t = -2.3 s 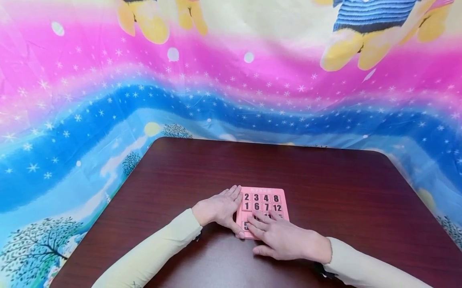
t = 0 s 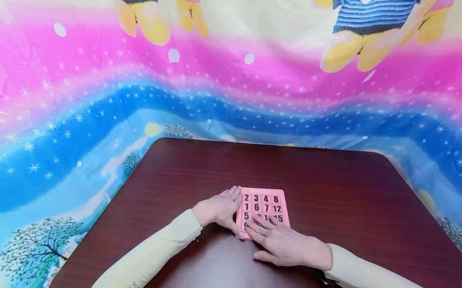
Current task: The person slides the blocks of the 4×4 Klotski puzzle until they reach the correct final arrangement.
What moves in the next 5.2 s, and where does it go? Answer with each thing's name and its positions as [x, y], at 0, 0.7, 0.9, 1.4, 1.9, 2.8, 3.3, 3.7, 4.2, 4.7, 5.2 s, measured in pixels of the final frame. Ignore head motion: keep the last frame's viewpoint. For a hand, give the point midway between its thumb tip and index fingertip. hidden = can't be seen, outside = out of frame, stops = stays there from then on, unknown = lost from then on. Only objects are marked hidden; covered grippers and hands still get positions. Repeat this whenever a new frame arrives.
pink tile number 13: hidden [267, 228] [267, 228] [257, 228] stops
pink tile number 15: [278, 218] [278, 218] [278, 218] [278, 218] [278, 218] [278, 218] [278, 221] [278, 222] [279, 229] stops
right hand: [252, 243] [273, 242] [272, 244] [262, 243] [280, 239] [273, 245] [278, 230] [282, 238] [283, 245] [280, 219] [280, 224]

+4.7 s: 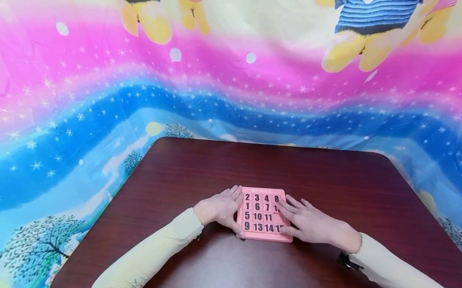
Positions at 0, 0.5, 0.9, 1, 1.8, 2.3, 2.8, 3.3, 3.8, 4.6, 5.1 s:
pink tile number 12: [278, 209] [278, 213] [279, 218] [279, 218] [279, 218] [279, 218] [279, 218] [279, 218] [279, 218] hidden hidden
pink tile number 8: [276, 199] [276, 199] [276, 199] [276, 199] [277, 199] [278, 207] [278, 207] [278, 208] [278, 208] hidden hidden
pink tile number 4: [266, 198] [266, 198] [266, 198] [266, 198] [266, 198] [266, 198] [267, 198] [272, 199] [277, 200] hidden hidden
right hand: [281, 219] [281, 223] [281, 230] [281, 226] [279, 212] [280, 220] [272, 211] [271, 211] [278, 209] [258, 210] unknown

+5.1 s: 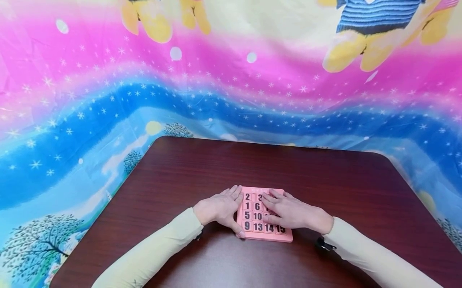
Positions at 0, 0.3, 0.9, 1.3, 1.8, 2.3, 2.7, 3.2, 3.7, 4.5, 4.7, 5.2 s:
pink tile number 5: [247, 215] [247, 215] [247, 215] [247, 215] [247, 215] [247, 215] [247, 215] [247, 215] [247, 215] [247, 215] [247, 211] [247, 205]

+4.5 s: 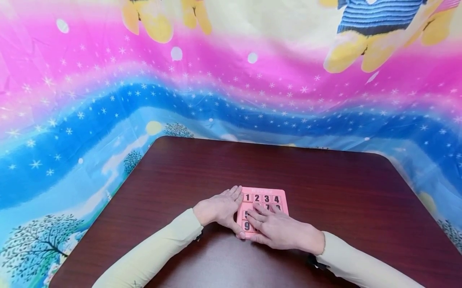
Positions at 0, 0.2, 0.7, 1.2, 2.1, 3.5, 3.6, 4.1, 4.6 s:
pink tile number 5: [248, 215] [248, 211] [247, 206] stops
pink tile number 9: [247, 226] [247, 226] [247, 226] [247, 226] [248, 216] stops
pink tile number 14: hidden hidden hidden hidden hidden hidden hidden [269, 229] [259, 228]
right hand: [250, 228] [250, 224] [251, 221] [251, 246] [256, 235] [263, 236] [268, 237] [273, 245] [265, 245]

